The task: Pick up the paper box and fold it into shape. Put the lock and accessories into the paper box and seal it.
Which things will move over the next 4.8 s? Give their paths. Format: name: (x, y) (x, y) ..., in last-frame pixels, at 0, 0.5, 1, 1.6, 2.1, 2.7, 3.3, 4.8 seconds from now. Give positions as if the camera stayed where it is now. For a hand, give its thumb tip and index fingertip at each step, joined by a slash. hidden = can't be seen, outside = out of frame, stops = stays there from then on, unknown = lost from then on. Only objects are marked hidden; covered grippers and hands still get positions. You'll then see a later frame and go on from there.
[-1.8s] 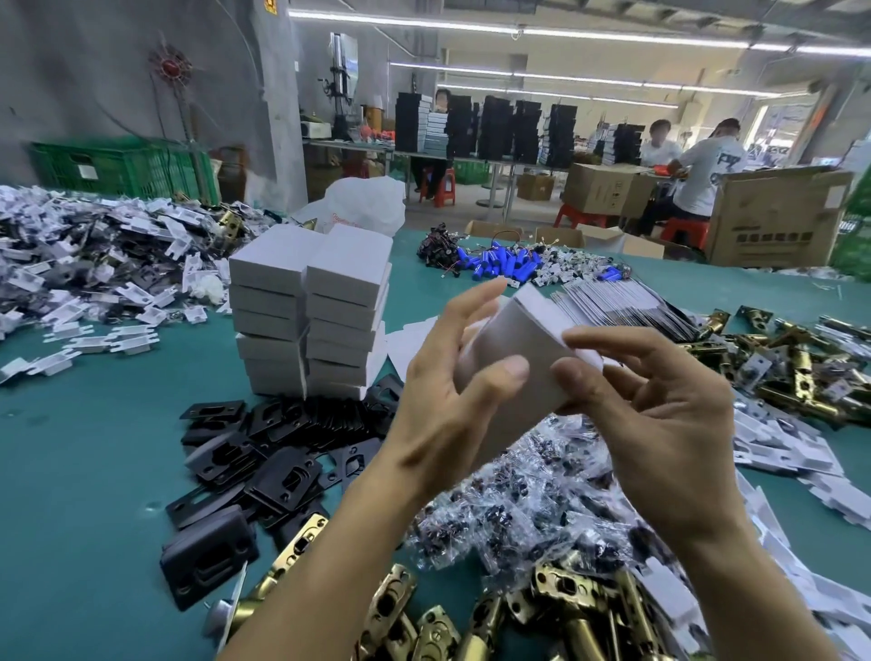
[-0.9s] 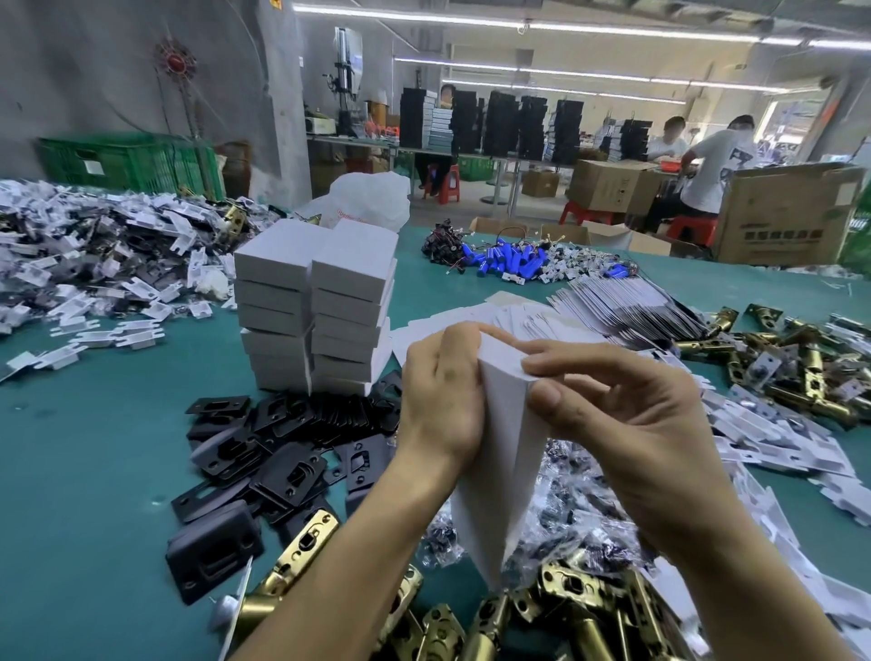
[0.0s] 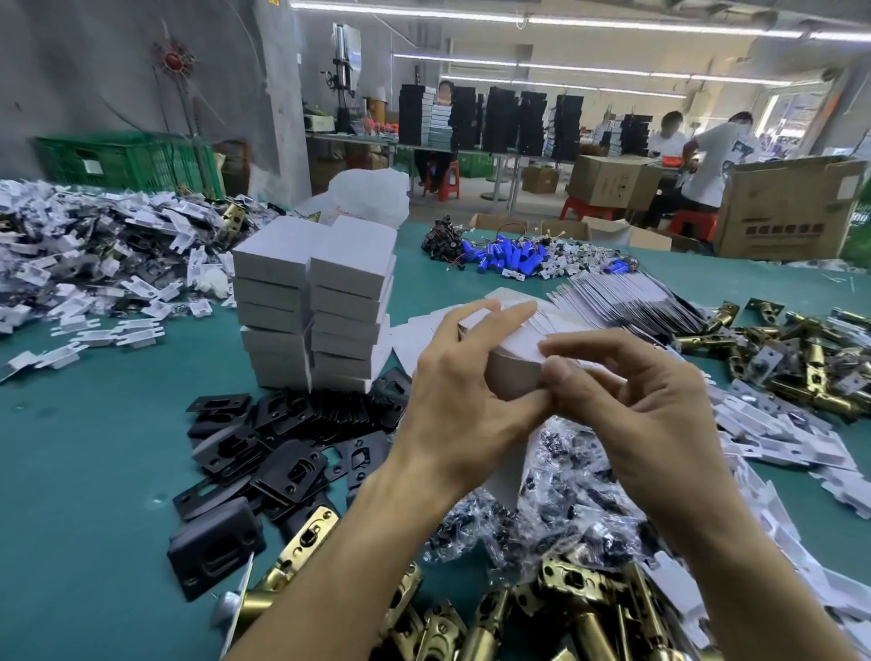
white paper box: (514, 402) (469, 351) (518, 371) (524, 402) (425, 306) (403, 269) (494, 363) (466, 322)
brass door latch: (400, 597) (400, 597) (400, 597) (400, 597) (370, 609) (396, 536) (592, 314) (464, 308)
left hand: (562, 379)/(533, 298) (426, 277)/(423, 292) (460, 311)/(467, 327) (529, 467)/(508, 367) (484, 328)/(411, 300) (458, 310)/(376, 264) (508, 420)/(470, 337) (501, 375)/(440, 320)
right hand: (548, 371)/(538, 345) (535, 391)/(511, 365) (549, 419)/(558, 352) (538, 442)/(547, 329) (387, 579)/(399, 535) (446, 484)/(450, 470) (660, 289)/(701, 263) (550, 269)/(540, 282)

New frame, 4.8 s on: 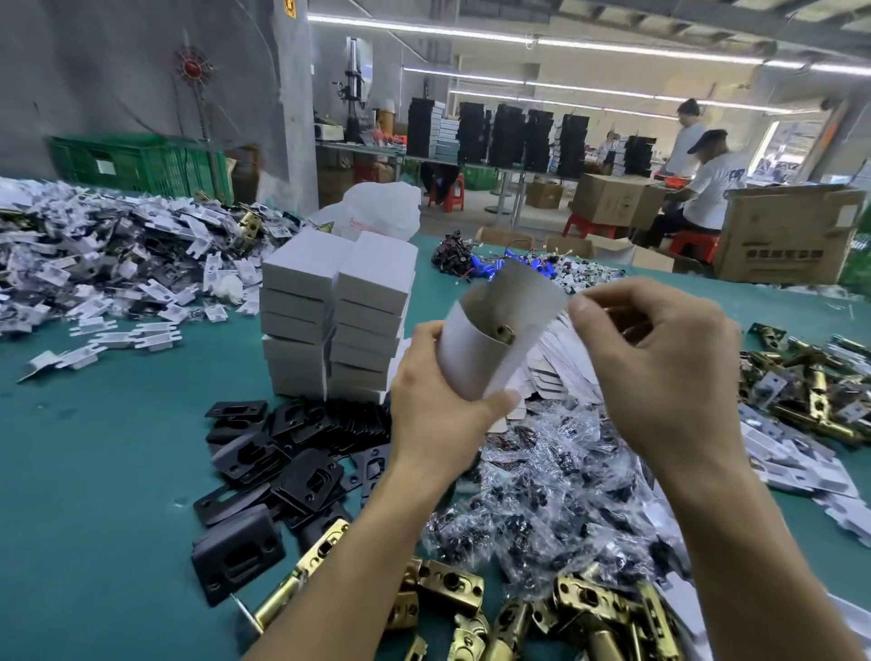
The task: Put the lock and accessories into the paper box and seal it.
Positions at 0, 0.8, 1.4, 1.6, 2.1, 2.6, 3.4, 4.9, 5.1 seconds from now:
white paper box: (487, 341) (466, 335) (476, 340) (477, 344) (478, 346) (468, 346) (465, 350) (399, 298) (440, 313)
white plastic insert: hidden hidden (654, 399) (616, 413) (522, 294) (506, 303) hidden hidden hidden
black strike plate: hidden hidden hidden hidden hidden hidden hidden (448, 400) (536, 340)
left hand: (520, 393)/(463, 338) (522, 382)/(458, 342) (518, 399)/(456, 355) (511, 397)/(454, 353) (517, 391)/(460, 348) (521, 384)/(448, 343) (502, 387)/(436, 332) (434, 335)/(354, 284) (458, 353)/(395, 294)
right hand: (577, 296)/(567, 307) (677, 477)/(675, 448) (618, 416)/(621, 375) (591, 418)/(607, 414) (540, 262)/(529, 260) (528, 251)/(520, 256) (503, 287)/(525, 281) (438, 418)/(438, 409) (544, 333)/(530, 310)

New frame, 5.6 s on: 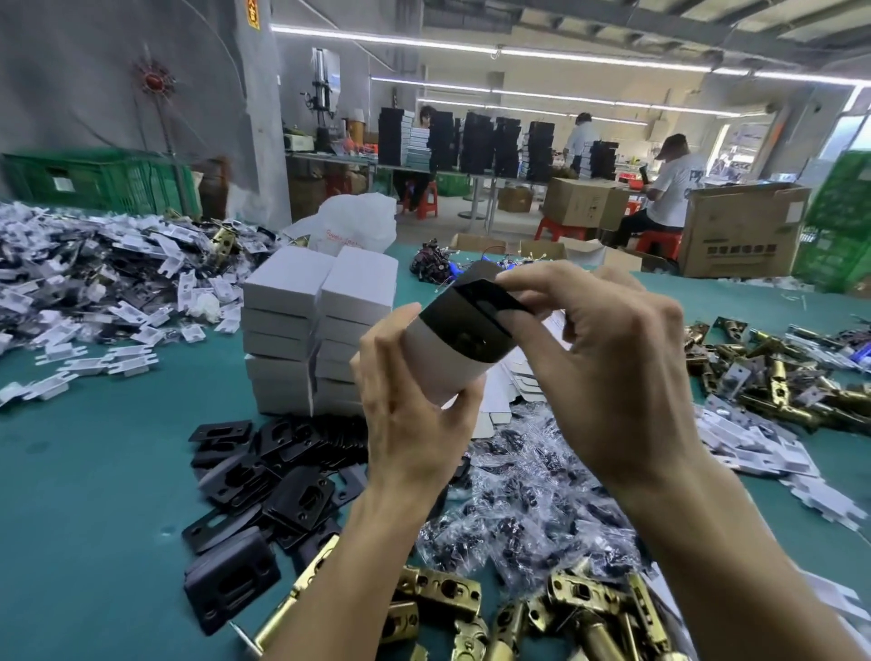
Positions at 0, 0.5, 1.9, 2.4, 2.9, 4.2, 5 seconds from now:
white paper box: (452, 348) (450, 353) (455, 362) (457, 360) (467, 375) (466, 371) (540, 478)
black strike plate: (487, 301) (463, 330) (467, 325) (473, 328) (470, 328) (473, 325) (530, 418)
left hand: (477, 369)/(416, 313) (490, 376)/(425, 324) (479, 393)/(425, 331) (480, 393)/(424, 333) (480, 405)/(440, 334) (484, 403)/(440, 335) (553, 533)/(553, 466)
right hand: (511, 310)/(503, 284) (477, 321)/(458, 302) (485, 339)/(486, 328) (493, 331)/(497, 323) (510, 343)/(491, 326) (512, 336)/(501, 336) (582, 406)/(555, 421)

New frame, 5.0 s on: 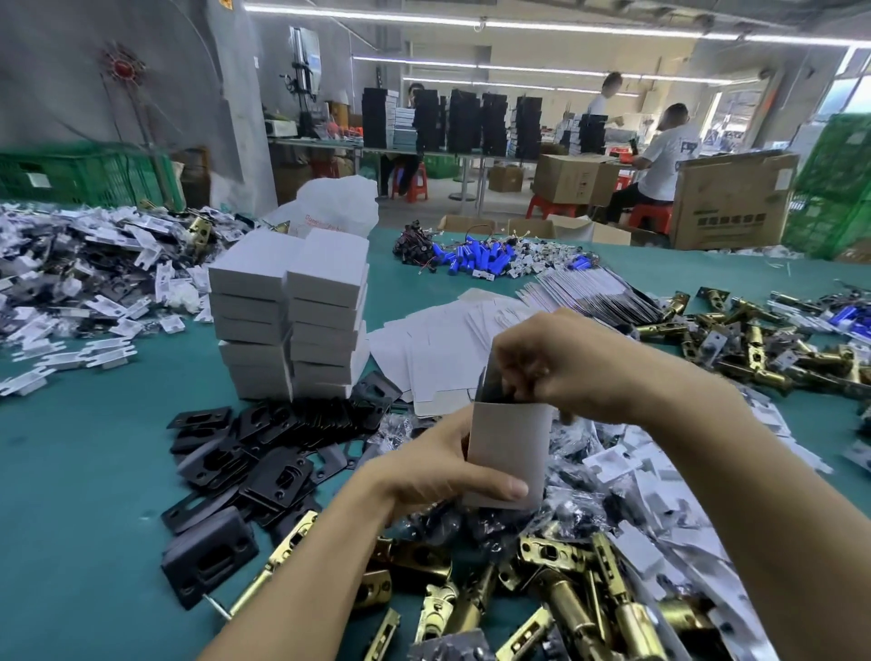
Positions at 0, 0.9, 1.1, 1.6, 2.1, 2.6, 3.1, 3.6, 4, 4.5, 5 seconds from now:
white paper box: (509, 447) (508, 452) (504, 449) (502, 449) (486, 427) (497, 434) (499, 435) (498, 439) (493, 434) (495, 436) (498, 443)
small clear bag of screws: hidden hidden hidden hidden hidden (558, 423) (507, 375) hidden hidden hidden hidden
left hand: (520, 498)/(523, 435) (534, 478)/(517, 426) (535, 476)/(509, 423) (528, 476)/(501, 419) (514, 448)/(478, 396) (512, 464)/(484, 404) (519, 463)/(487, 406) (520, 466)/(487, 413) (518, 442)/(454, 379) (511, 420)/(485, 382) (521, 435)/(473, 387)
right hand: (547, 375)/(518, 390) (531, 386)/(511, 398) (538, 384)/(523, 391) (535, 384)/(514, 393) (571, 418)/(571, 398) (567, 414)/(560, 401) (531, 357)/(501, 350) (507, 390)/(474, 400) (488, 430)/(466, 411) (516, 421)/(510, 372) (523, 415)/(513, 415)

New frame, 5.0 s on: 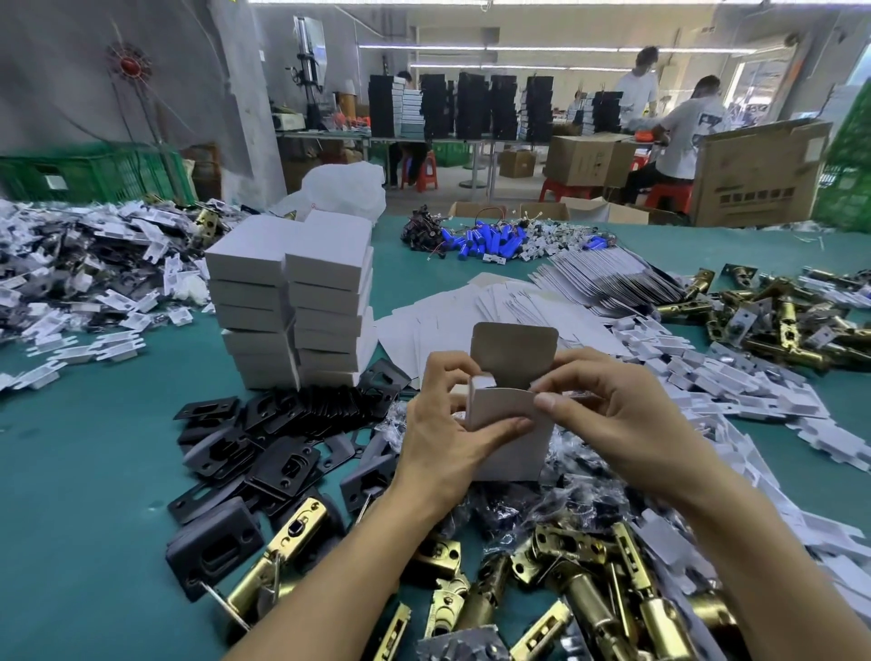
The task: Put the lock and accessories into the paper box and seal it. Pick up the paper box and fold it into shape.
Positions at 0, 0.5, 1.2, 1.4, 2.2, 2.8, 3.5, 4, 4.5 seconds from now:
white paper box: (510, 429) (510, 426) (508, 429) (508, 429) (530, 357) (274, 196) (251, 220) stops
left hand: (535, 420)/(483, 370) (529, 418)/(476, 354) (495, 365)/(498, 370) (507, 386)/(501, 384) (518, 365)/(499, 367) (260, 199)/(266, 223) (240, 205)/(204, 215) (246, 224)/(212, 225) (452, 325)/(449, 322)
right hand: (537, 399)/(526, 399) (530, 379)/(515, 367) (533, 390)/(526, 382) (530, 415)/(528, 390) (590, 337)/(586, 311) (515, 377)/(510, 343) (506, 393)/(497, 370) (502, 398)/(495, 374) (509, 394)/(499, 372)

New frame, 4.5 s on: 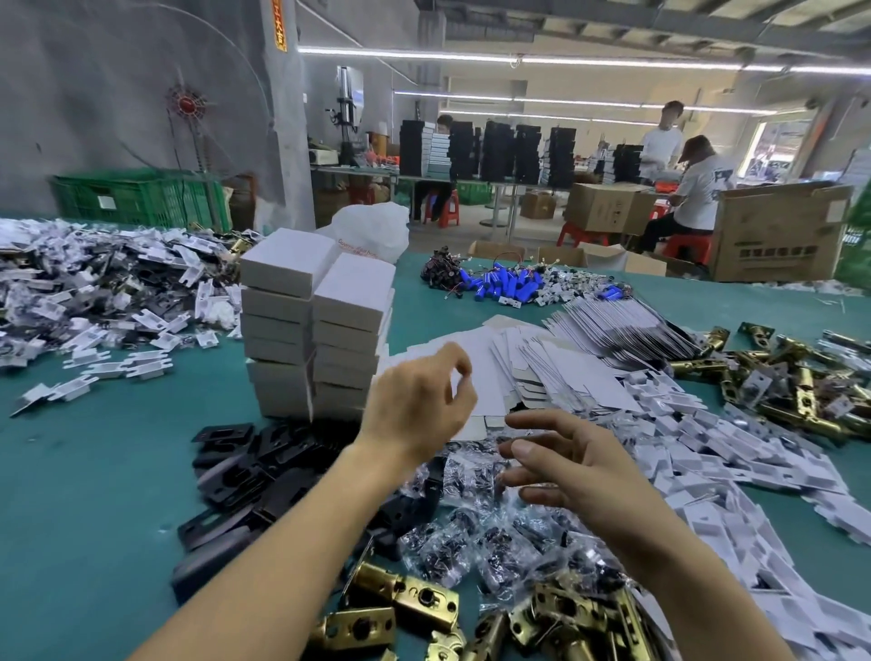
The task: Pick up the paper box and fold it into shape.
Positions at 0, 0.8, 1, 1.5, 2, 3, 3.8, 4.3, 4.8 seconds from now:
white paper box: (470, 382) (470, 382) (473, 382) (582, 378) (458, 414) (442, 431) (467, 429) (447, 410) (474, 411)
left hand: (464, 372)/(461, 368) (465, 433)/(415, 413) (450, 416)/(430, 428) (522, 430)/(519, 453) (452, 336)/(518, 388) (440, 331)/(516, 371) (491, 357)/(528, 409) (491, 376)/(451, 347) (529, 448)/(491, 372)
right hand: (515, 445)/(507, 422) (519, 451)/(511, 431) (516, 451)/(509, 432) (564, 422)/(585, 394) (476, 452)/(482, 445) (464, 503)/(450, 376) (505, 438)/(472, 381) (527, 465)/(469, 396) (507, 435)/(508, 385)

